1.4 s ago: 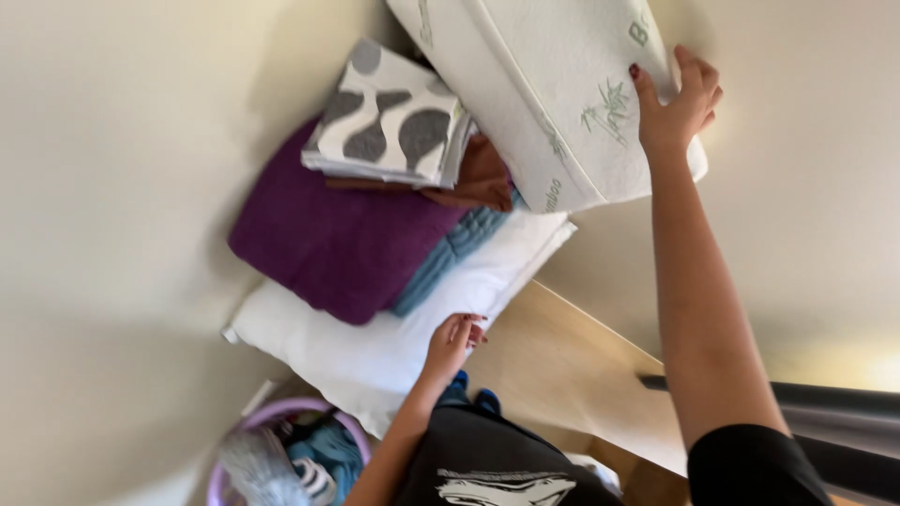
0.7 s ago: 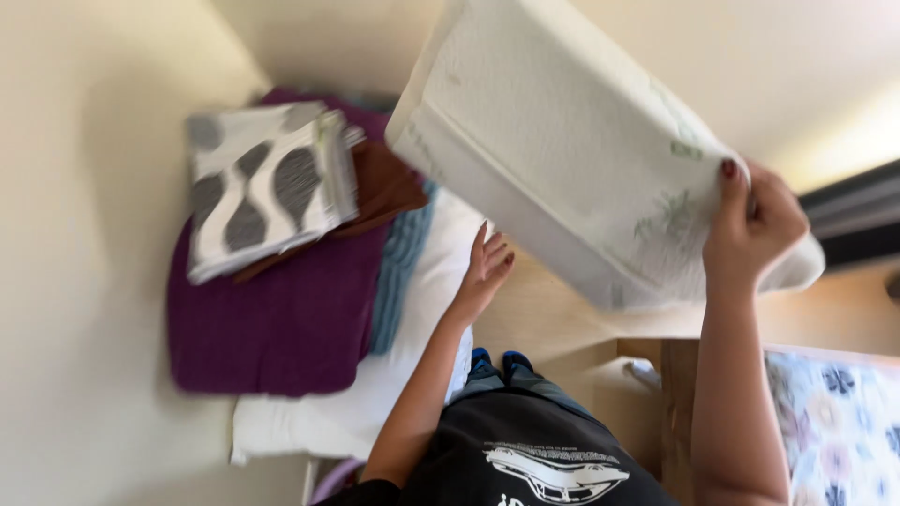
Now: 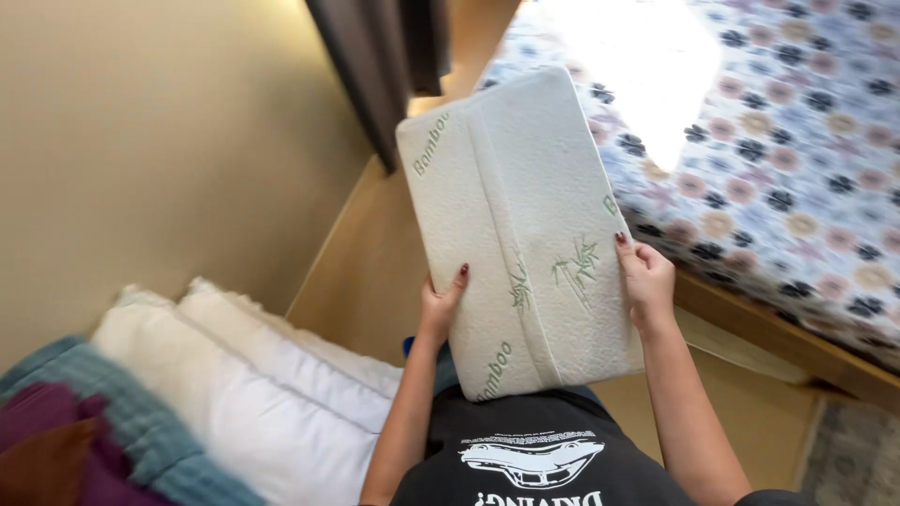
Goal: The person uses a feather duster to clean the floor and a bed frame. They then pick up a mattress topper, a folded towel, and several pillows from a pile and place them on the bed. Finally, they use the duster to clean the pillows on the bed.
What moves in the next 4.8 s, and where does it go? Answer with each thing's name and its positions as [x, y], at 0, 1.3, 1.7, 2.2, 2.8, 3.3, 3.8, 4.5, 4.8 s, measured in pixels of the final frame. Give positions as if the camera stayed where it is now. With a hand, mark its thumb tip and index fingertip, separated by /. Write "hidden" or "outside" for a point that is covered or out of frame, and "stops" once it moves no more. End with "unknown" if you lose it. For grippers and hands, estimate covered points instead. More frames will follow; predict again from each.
white bamboo memory foam pillow: [517, 236] outside outside outside outside outside outside [772, 70] [767, 102]
left hand: [465, 270]/[456, 260] outside/[881, 276] outside outside outside outside [825, 97]/[781, 97] [755, 197]/[731, 150] [776, 238]/[727, 204]
right hand: [623, 239]/[616, 247] outside outside outside outside outside outside [760, 254]/[750, 247] [799, 264]/[783, 255]

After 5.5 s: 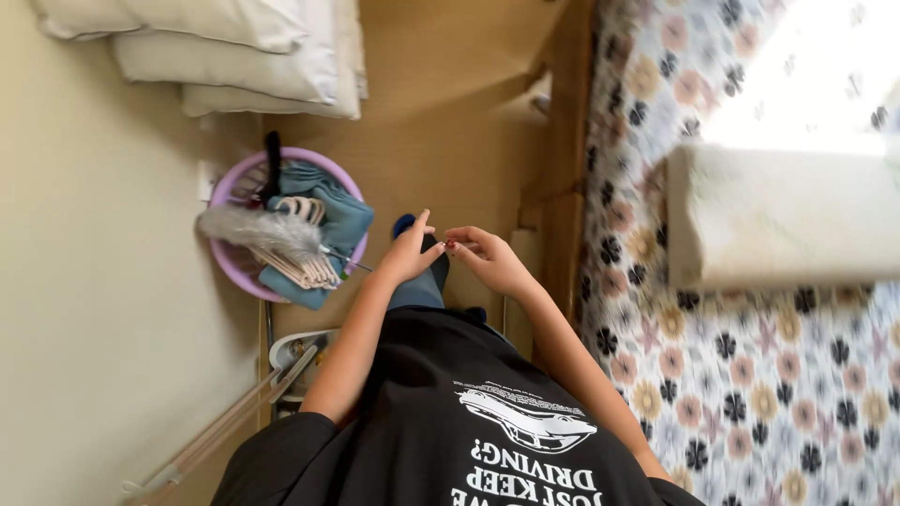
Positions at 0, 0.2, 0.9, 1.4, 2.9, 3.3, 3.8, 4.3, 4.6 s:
stack of folded linens with grey and white patterned top: hidden hidden hidden outside outside outside [397, 54] [493, 203] [524, 237]
left hand: [443, 248]/[425, 211] [383, 192]/[350, 155] [261, 34]/[244, 26] outside outside outside [322, 11]/[347, 11] [472, 156]/[490, 165] [534, 192]/[544, 203]
right hand: [454, 246]/[448, 234] [377, 179]/[373, 174] [323, 67]/[319, 72] outside outside outside [416, 68]/[424, 54] [511, 235]/[518, 225] [534, 277]/[536, 267]

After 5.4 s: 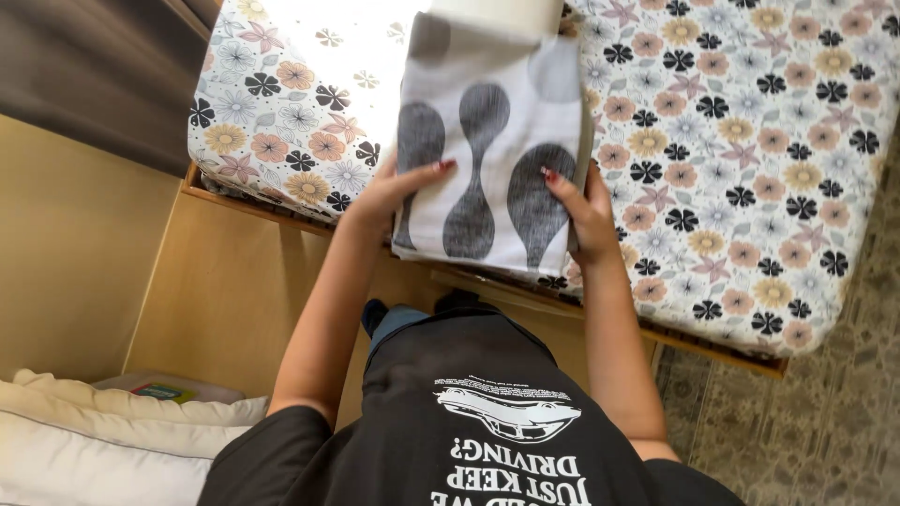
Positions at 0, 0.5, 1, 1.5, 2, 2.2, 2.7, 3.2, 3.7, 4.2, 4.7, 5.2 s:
stack of folded linens with grey and white patterned top: [489, 148] [466, 103] [475, 111] [479, 85] stops
left hand: [442, 171]/[436, 143] [460, 158]/[427, 117] [453, 180]/[423, 141] [318, 347]/[272, 341] outside outside outside outside outside outside outside outside
right hand: [555, 178]/[556, 151] [492, 161]/[522, 134] [498, 172]/[520, 152] [295, 274]/[283, 238] outside outside outside outside outside outside outside outside

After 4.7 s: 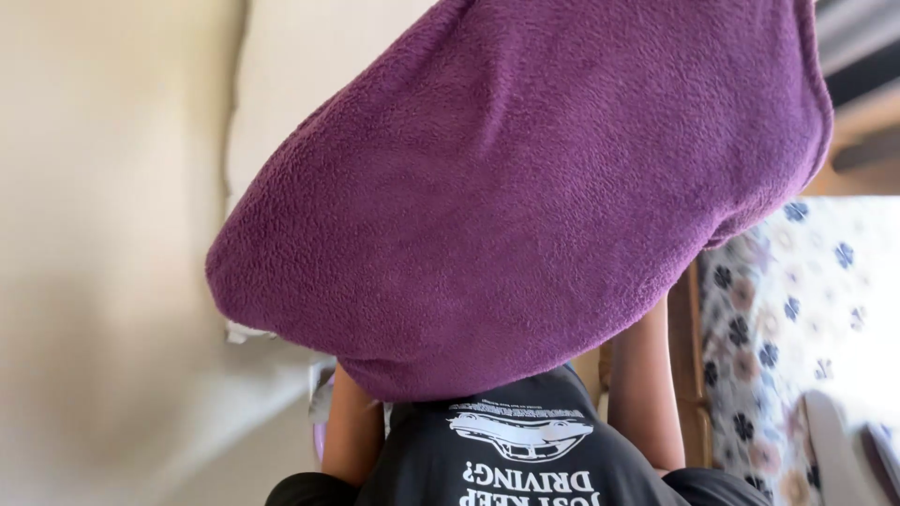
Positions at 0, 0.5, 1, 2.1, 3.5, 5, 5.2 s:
folded purple and teal blankets: [527, 190] [664, 320] outside [752, 410] [816, 348] [790, 405] [790, 405]
left hand: [313, 262]/[345, 234] [480, 280]/[508, 270] [664, 416]/[673, 417] [700, 380]/[691, 376] outside [737, 446]/[785, 403] [667, 379]/[683, 329]
right hand: [675, 199]/[648, 168] [817, 496]/[804, 451] outside outside outside [822, 444]/[851, 438] [713, 387]/[730, 362]

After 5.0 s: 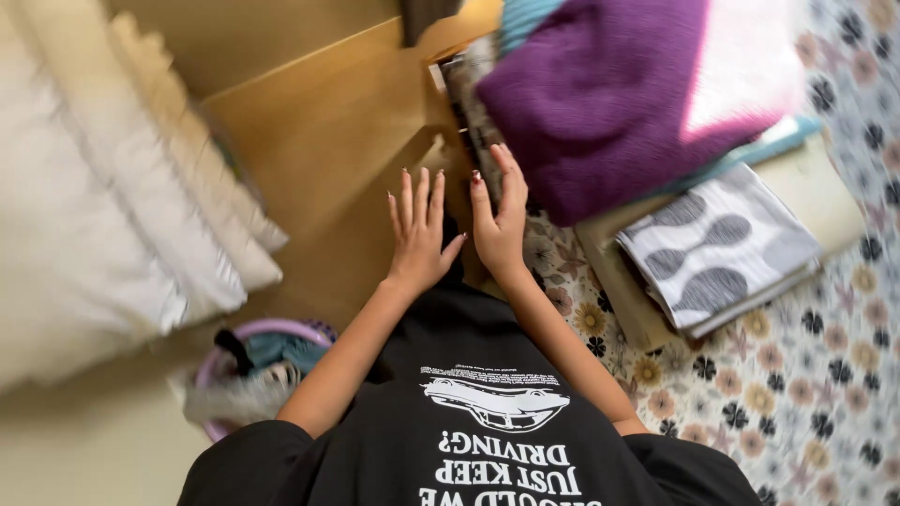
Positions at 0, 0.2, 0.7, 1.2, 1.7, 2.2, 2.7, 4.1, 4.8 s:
white pillow with grey piping: [63, 239] [63, 239] [63, 239] [63, 239] [27, 173] [11, 166] [71, 142] [682, 476] outside
left hand: [466, 236]/[439, 174] [361, 252]/[301, 216] [97, 334]/outside outside outside outside outside [571, 457]/[574, 442] [791, 404]/[786, 384]
right hand: [478, 181]/[494, 149] [345, 244]/[336, 210] [153, 295]/[149, 277] [73, 210]/[87, 188] [19, 133]/[101, 125] [59, 120]/[122, 144] [197, 167]/[197, 165] outside/[617, 485] outside

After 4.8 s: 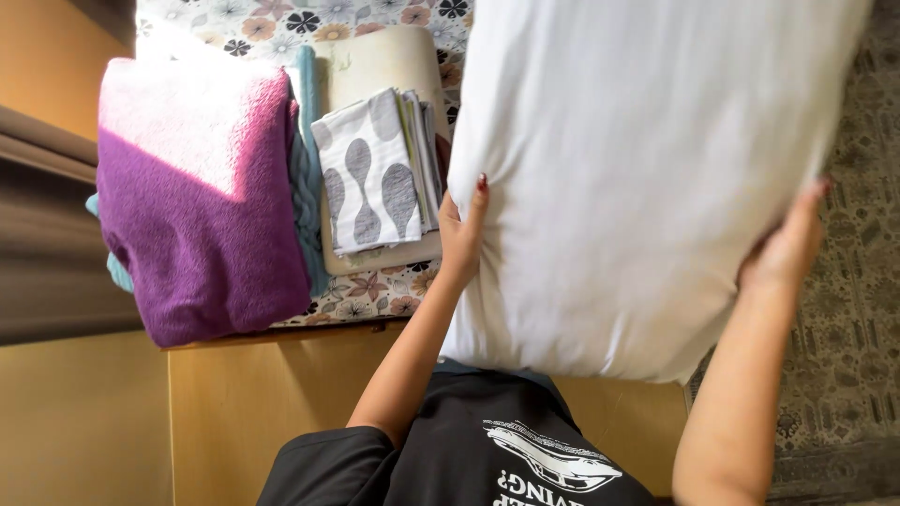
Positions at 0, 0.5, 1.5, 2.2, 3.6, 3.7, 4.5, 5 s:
white pillow with grey piping: [640, 169] [556, 147] outside stops
white pillow with tag: outside outside outside outside outside outside outside [190, 450]
left hand: [483, 191]/[481, 175] [516, 237]/[483, 197] [393, 435]/[366, 423] outside outside outside outside outside
right hand: [820, 181]/[807, 167] [597, 208]/[627, 186] [423, 463]/[390, 440] outside outside outside outside [280, 494]/[272, 495]

